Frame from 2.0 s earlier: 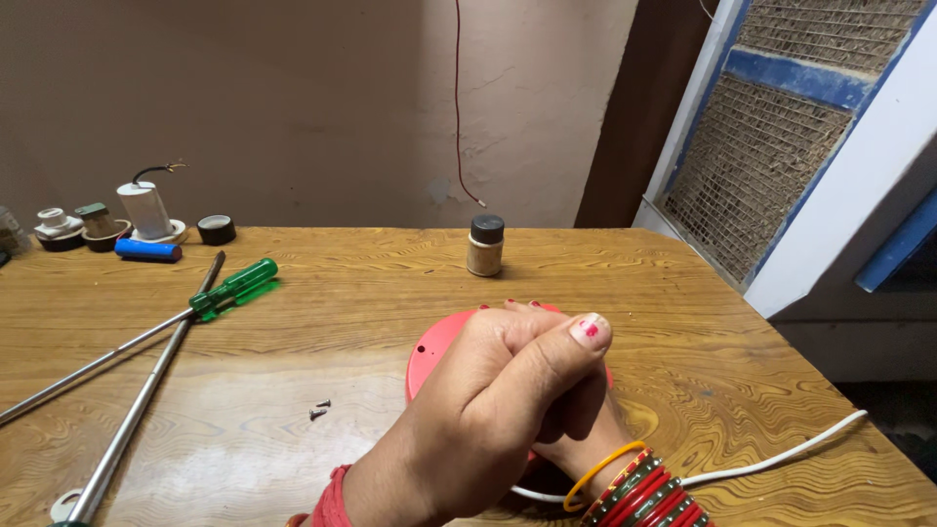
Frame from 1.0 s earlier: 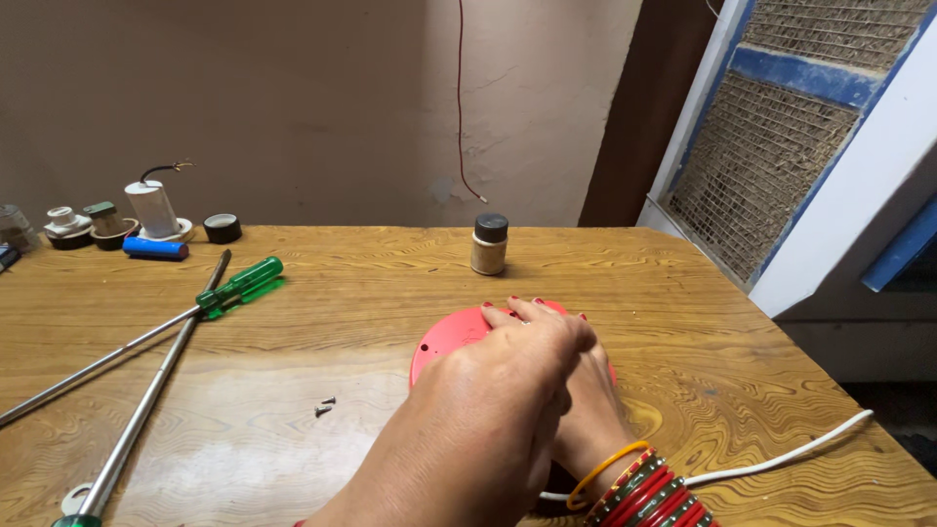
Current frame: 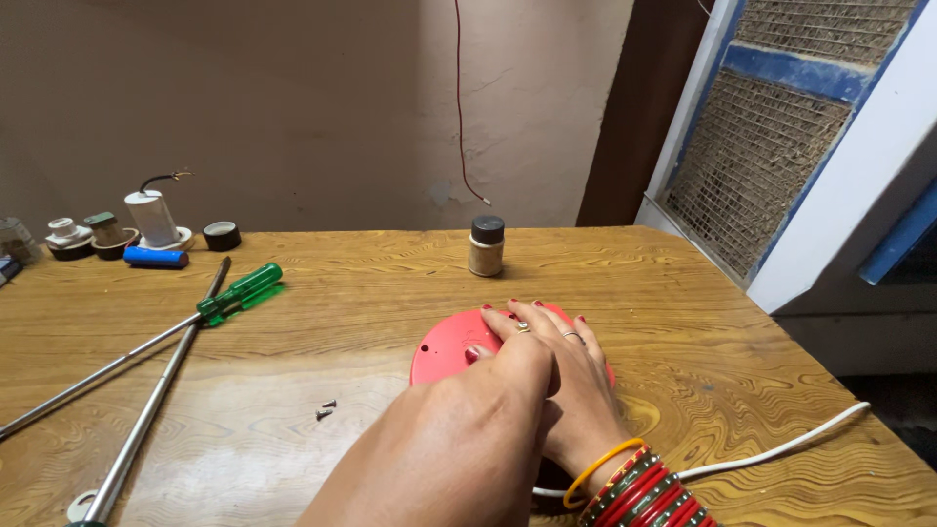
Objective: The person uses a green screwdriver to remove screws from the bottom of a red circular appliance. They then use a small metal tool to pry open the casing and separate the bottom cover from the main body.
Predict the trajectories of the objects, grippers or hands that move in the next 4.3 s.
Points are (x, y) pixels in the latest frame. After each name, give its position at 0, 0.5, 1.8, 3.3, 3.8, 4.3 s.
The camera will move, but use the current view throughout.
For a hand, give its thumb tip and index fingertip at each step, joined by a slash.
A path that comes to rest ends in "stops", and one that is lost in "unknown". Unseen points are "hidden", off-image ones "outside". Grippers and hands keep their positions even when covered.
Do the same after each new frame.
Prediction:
left hand: (518, 426)/(519, 381) (535, 367)/(507, 327) (507, 455)/(525, 320) (511, 414)/(488, 387) (501, 380)/(458, 382) (504, 369)/(457, 380)

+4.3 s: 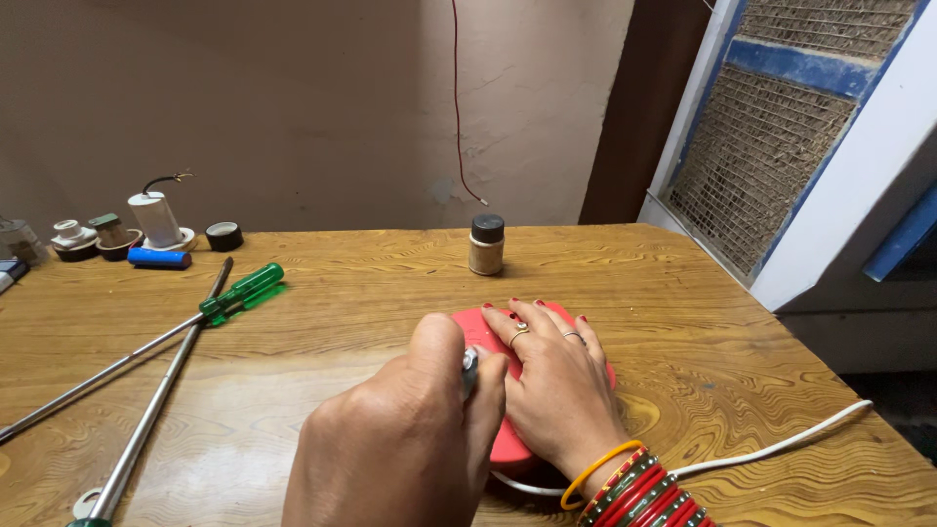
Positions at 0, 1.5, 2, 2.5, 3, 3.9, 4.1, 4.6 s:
small clear-handled tester screwdriver: (468, 372) (494, 367) (498, 363) (502, 358) (508, 357) (415, 353) (410, 391) (366, 444)
left hand: (500, 368)/(453, 379) (513, 372)/(479, 352) (526, 392)/(502, 319) (485, 388)/(483, 348) (512, 382)/(480, 357) (441, 343)/(399, 340) (395, 332)/(380, 324) (357, 367)/(373, 366)

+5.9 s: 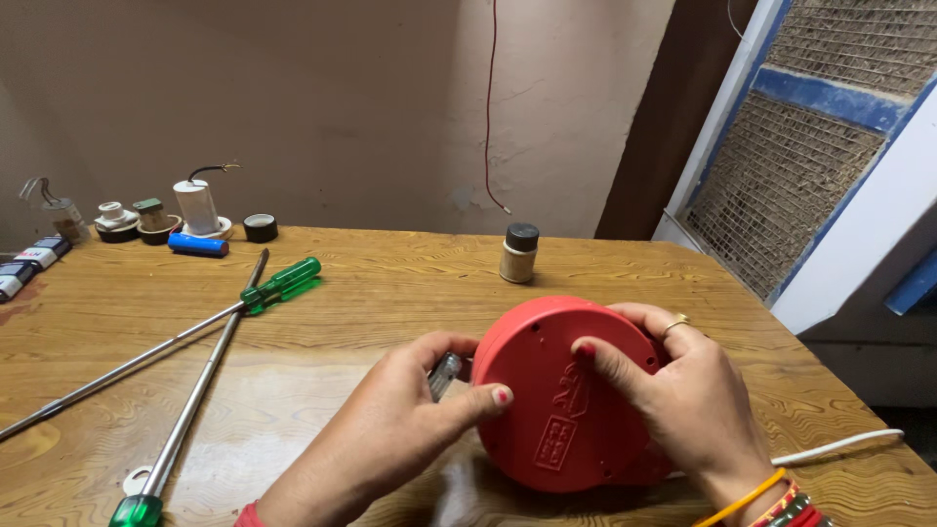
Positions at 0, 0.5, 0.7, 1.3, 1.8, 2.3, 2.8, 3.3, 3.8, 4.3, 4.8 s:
red round extension cord reel: (565, 392) (599, 323) (550, 321) (543, 402) (553, 411) (547, 350) (549, 364) (572, 362) (566, 351) (564, 351) (545, 345)
small clear-handled tester screwdriver: (444, 376) (440, 381) (413, 359) (426, 368) (390, 352) (353, 335) (486, 269) (540, 331) (540, 337) (555, 336) (573, 342)
left hand: (507, 402)/(493, 362) (505, 393)/(480, 366) (472, 350)/(460, 351) (481, 363)/(476, 359) (429, 343)/(440, 349) (344, 266)/(354, 240) (450, 246)/(424, 196) (527, 342)/(498, 318) (537, 358)/(511, 345) (547, 363)/(526, 345) (569, 371)/(546, 360)
right hand: (586, 346)/(610, 329) (671, 279)/(638, 295) (628, 296)/(581, 296) (600, 298)/(576, 315) (569, 325)/(551, 357) (625, 280)/(595, 295) (636, 311)/(622, 312) (640, 327)/(595, 298) (632, 329)/(590, 295) stops

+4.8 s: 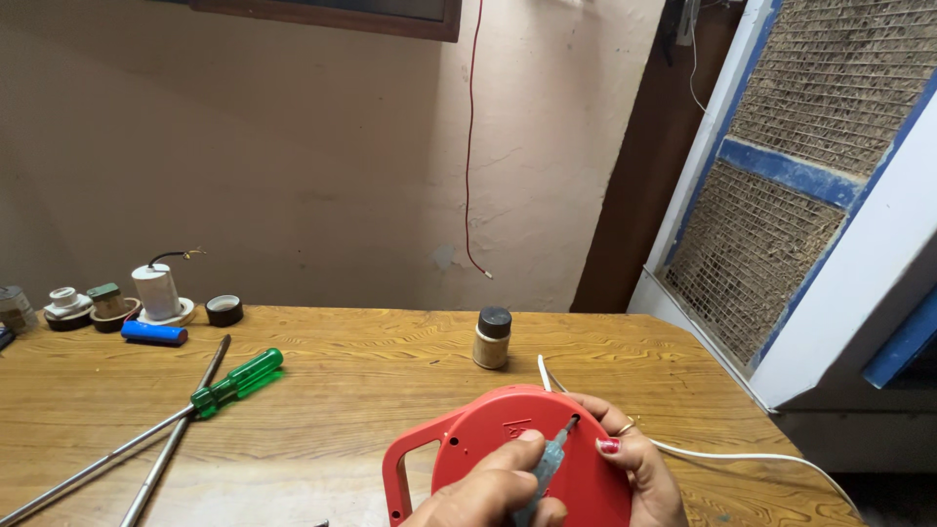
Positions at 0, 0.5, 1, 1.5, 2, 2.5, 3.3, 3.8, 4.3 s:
red round extension cord reel: (520, 458) (510, 463) (498, 459) (501, 440) (539, 494) (514, 509) (521, 516) (511, 503) (522, 513)
small clear-handled tester screwdriver: (546, 465) (578, 452) (543, 442) (557, 437) (558, 435) (559, 433) (560, 427) (560, 423) hidden
left hand: (542, 501)/(518, 487) (597, 491)/(569, 485) (552, 486)/(535, 451) (529, 478)/(511, 491) (518, 501)/(511, 493) (539, 433)/(499, 426) (534, 454)/(526, 452) (518, 417)/(496, 418) (538, 444)/(524, 432)
right hand: (610, 446)/(568, 399) (608, 445)/(567, 410) (565, 437)/(555, 394) (548, 428)/(545, 386) (538, 427)/(536, 390) (536, 439)/(542, 391) (540, 432)/(541, 390) (536, 436)/(541, 396) (549, 427)/(547, 396)

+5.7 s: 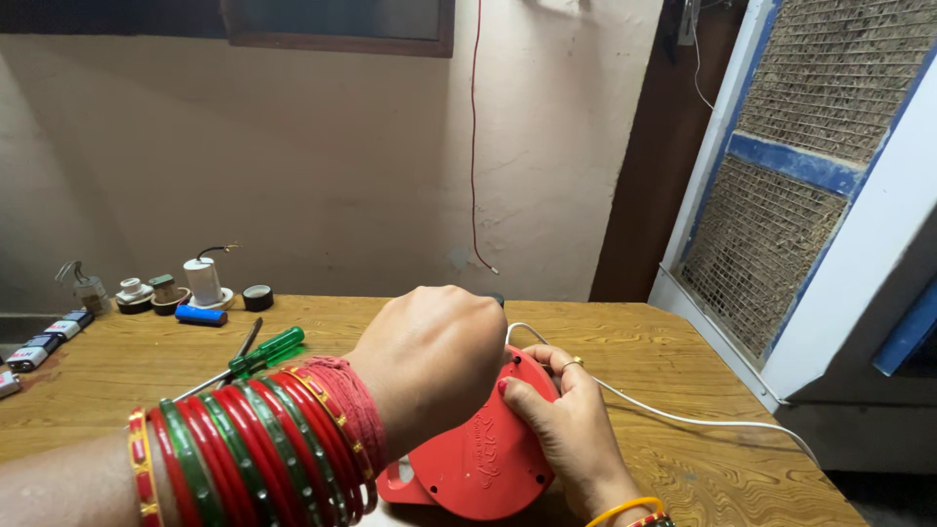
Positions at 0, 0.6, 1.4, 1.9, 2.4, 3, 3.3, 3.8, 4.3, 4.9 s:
left hand: (484, 359)/(463, 369) (471, 373)/(447, 382) (472, 365)/(465, 368) (492, 382)/(476, 369) (476, 357)/(464, 364) (475, 368)/(468, 369) (474, 382)/(456, 386) (492, 383)/(474, 386) (483, 369)/(465, 367) (488, 382)/(466, 387)
right hand: (509, 382)/(509, 361) (506, 381)/(507, 367) (509, 390)/(507, 379) (506, 381)/(509, 375) (511, 388)/(510, 373) (515, 387)/(512, 382) (513, 389)/(512, 378) (506, 381)/(496, 369) (513, 388)/(512, 375) (509, 383)/(505, 381)

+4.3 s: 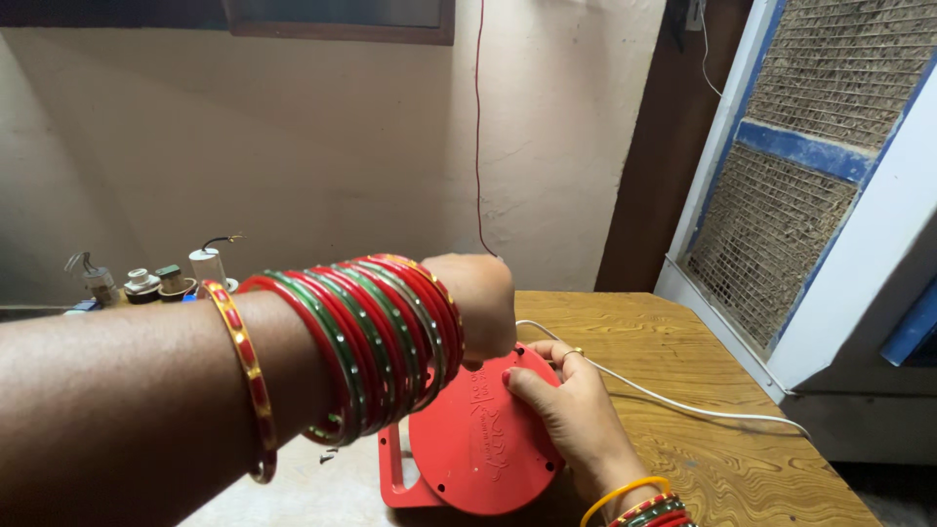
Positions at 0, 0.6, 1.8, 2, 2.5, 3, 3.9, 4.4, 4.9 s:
left hand: (481, 353)/(464, 351) (486, 365)/(464, 370) (485, 367)/(469, 361) (479, 371)/(476, 359) (484, 354)/(480, 350) (503, 348)/(473, 350) (496, 338)/(488, 326) (480, 346)/(479, 332) (487, 340)/(478, 336)
right hand: (512, 372)/(511, 360) (507, 367)/(504, 366) (497, 365)/(506, 366) (500, 357)/(505, 354) (508, 369)/(510, 357) (507, 369)/(512, 361) (502, 374)/(505, 359) stops

